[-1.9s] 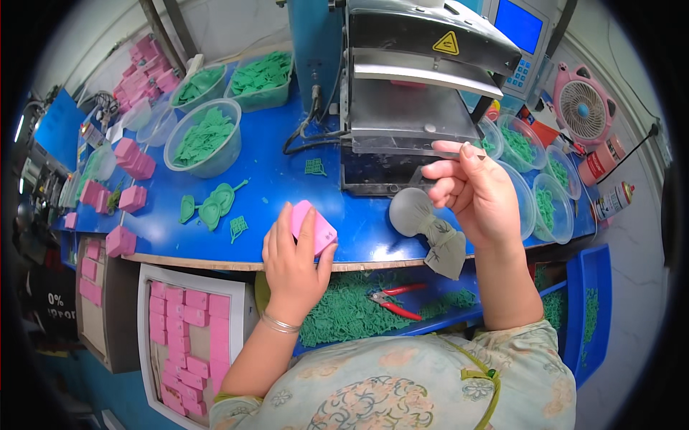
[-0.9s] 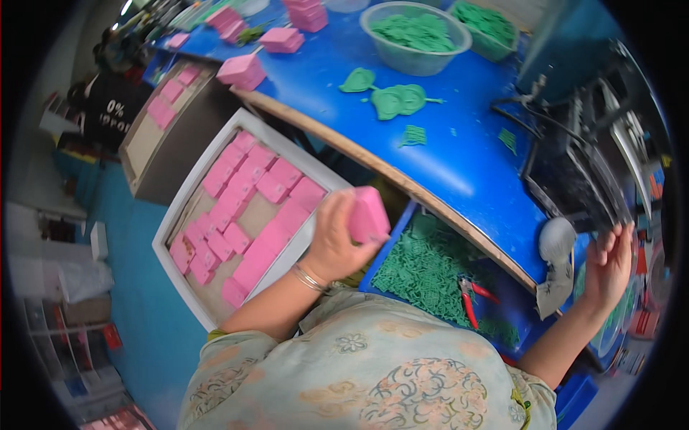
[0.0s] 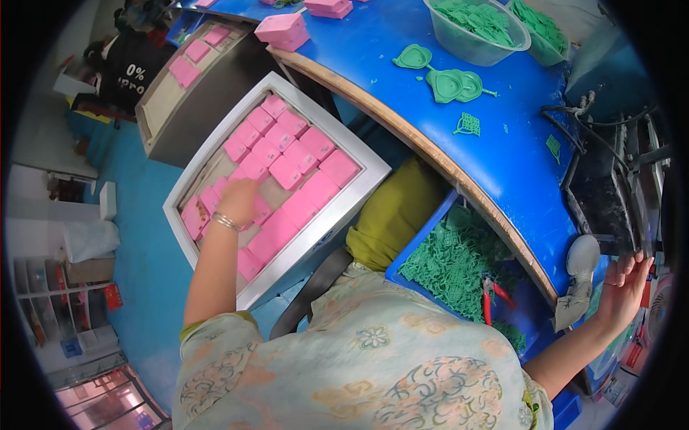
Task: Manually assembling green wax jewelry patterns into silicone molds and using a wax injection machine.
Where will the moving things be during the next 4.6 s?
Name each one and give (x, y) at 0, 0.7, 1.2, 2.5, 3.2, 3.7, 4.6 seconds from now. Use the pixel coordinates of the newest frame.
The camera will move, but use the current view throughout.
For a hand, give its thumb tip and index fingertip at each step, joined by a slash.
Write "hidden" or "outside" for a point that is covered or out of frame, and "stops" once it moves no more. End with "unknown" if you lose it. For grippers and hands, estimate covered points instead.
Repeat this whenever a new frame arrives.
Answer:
pink silicone mold with yellow cavity: hidden (465, 241) (491, 269) (505, 239) (500, 267) (478, 236) (479, 265)
green wax ring pattern: hidden hidden hidden hidden (494, 256) (483, 202) (497, 257)
left hand: (257, 210)/(254, 192) (461, 285)/(472, 210) (512, 320)/(510, 255) (485, 250)/(501, 212) (490, 308)/(514, 238) (445, 147)/(500, 206) (483, 189)/(510, 235)
right hand: (645, 262)/(635, 258) (495, 292)/(500, 259) (495, 272)/(497, 267) (541, 252)/(515, 246) (510, 289)/(518, 251) (463, 317)/(472, 291) (511, 261)/(512, 250)

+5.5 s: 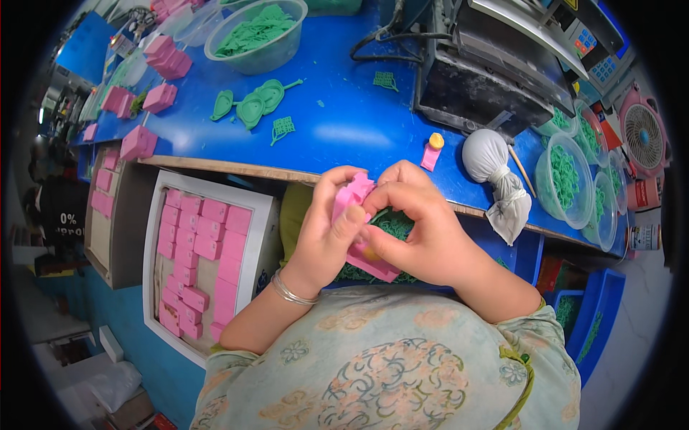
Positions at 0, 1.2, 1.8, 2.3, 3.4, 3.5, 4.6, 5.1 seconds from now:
pink silicone mold with yellow cavity: (358, 224) (349, 227) (344, 221) (343, 150) (352, 137) stops
green wax ring pattern: (371, 218) (350, 231) (356, 222) (425, 164) (385, 195) (387, 208) (365, 202) (384, 216)
left hand: (357, 205)/(355, 171) (328, 209)/(346, 162) (338, 229)/(333, 153) (362, 161)/(320, 115) (387, 208)/(382, 195) (382, 209)/(381, 200) (378, 215)/(373, 204) (391, 229)/(385, 218)
right hand: (364, 233)/(373, 218) (374, 242)/(367, 227) (384, 225)/(379, 206) (443, 186)/(439, 194) (400, 209)/(407, 231) (401, 207)/(415, 233) outside (402, 223)/(395, 211)

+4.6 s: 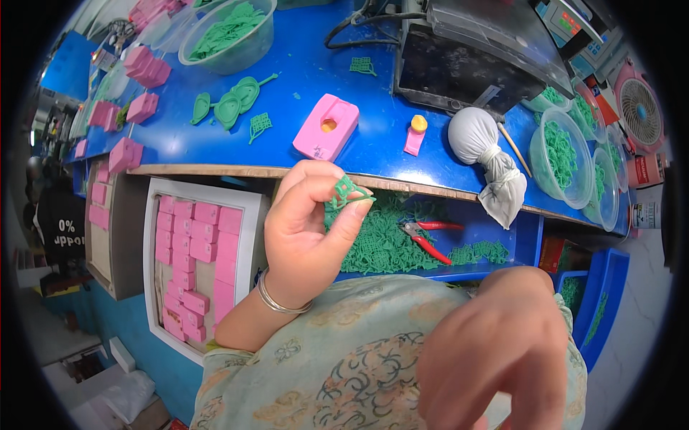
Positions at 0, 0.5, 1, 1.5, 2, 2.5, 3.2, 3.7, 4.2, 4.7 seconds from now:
green wax ring pattern: (348, 193) (367, 208) (369, 206) (369, 206) (373, 205) (369, 202) (374, 222) (386, 196) (385, 196) (379, 196)
left hand: (364, 207)/(356, 195) (378, 221)/(370, 210) (386, 225)/(381, 212) (383, 228)/(381, 214) unknown
right hand: outside (386, 216)/(377, 203) (393, 212)/(377, 203) (390, 212)/(379, 207) (391, 208)/(383, 207) (390, 211)/(379, 204) (383, 227)/(385, 218) (399, 210)/(399, 207) (406, 198)/(403, 204) (415, 188)/(406, 195)

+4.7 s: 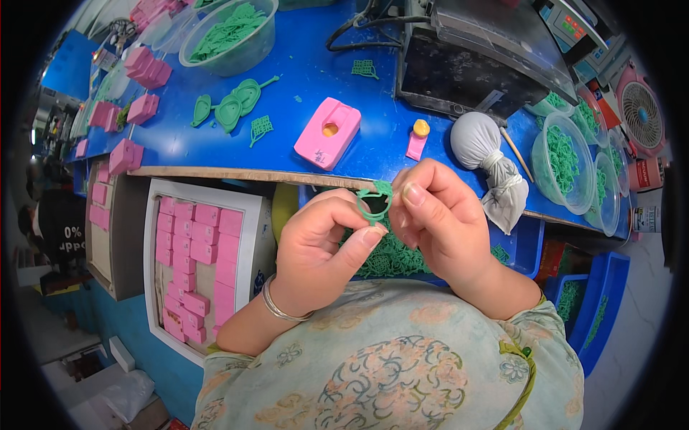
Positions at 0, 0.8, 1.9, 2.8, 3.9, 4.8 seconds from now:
pink silicone mold with yellow cavity: (328, 133) (328, 133) (328, 133) (328, 133) (324, 143) (297, 134)
green wax ring pattern: (375, 202) (376, 205) (366, 219) (369, 201) (612, 173) (644, 217)
left hand: (376, 237)/(369, 233) (380, 239)/(367, 229) (380, 233)/(378, 189) (382, 232)/(366, 226) (309, 167)/(301, 122) (292, 134)/(286, 99)
right hand: (410, 194)/(402, 202) (398, 216)/(393, 207) (378, 225)/(381, 217) (392, 207)/(390, 209) (608, 189)/(626, 185) (637, 227)/(646, 233)

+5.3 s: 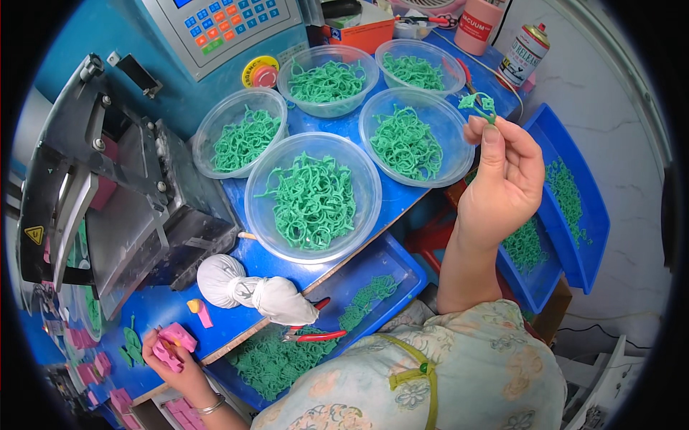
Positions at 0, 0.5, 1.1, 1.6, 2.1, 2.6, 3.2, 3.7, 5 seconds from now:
pink silicone mold with yellow cavity: (173, 346) (180, 347) (189, 352) (190, 394) (204, 403) (219, 411) (192, 406) (203, 409) (196, 409)
green wax ring pattern: (478, 105) (366, 127) hidden hidden hidden hidden hidden hidden hidden
white cloth powder pouch: (250, 290) (250, 290) (250, 290) (250, 290) (220, 343) (214, 370) (223, 305) stops
left hand: (177, 348)/(153, 333) (175, 345)/(155, 339) (184, 348)/(174, 341) (164, 380)/(169, 372) (167, 367)/(192, 365) (169, 368)/(213, 343) (197, 404)/(186, 368) (237, 388)/(214, 362) (223, 391)/(201, 372)
right hand: (484, 132)/(495, 119) (384, 149)/(403, 137) (289, 302)/(284, 276) (253, 393)/(215, 382) (240, 367)/(200, 343) (246, 373)/(205, 376) (219, 379)/(205, 362) (213, 376)/(197, 363) (223, 408)/(203, 380)

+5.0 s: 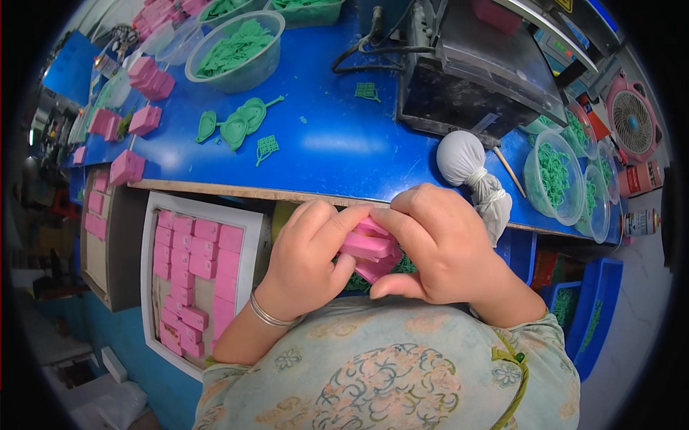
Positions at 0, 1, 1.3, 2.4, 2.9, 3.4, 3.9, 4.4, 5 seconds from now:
pink silicone mold with yellow cavity: (370, 247) (378, 240) (377, 245) (370, 240) (374, 217) (377, 234) (408, 259) (292, 219) (385, 171)
clear plastic plate with knob: (495, 67) (495, 67) (495, 67) (495, 67) (495, 67) (495, 67) (495, 67) (509, 115) (404, 272)
left hand: (342, 248)/(362, 211) (366, 234)/(356, 211) (374, 244)/(361, 210) (355, 227)/(366, 189) (385, 247)/(371, 186) (373, 261)/(374, 204) (406, 282)/(418, 212) (289, 219)/(313, 195) (393, 219)/(388, 116)
right hand: (377, 268)/(386, 220) (391, 226)/(377, 209) (383, 231)/(383, 207) (380, 245)/(383, 222) (383, 242)/(397, 216) (384, 260)/(386, 210) (421, 185)/(373, 223) (553, 142)/(508, 147) (444, 295)/(402, 249)

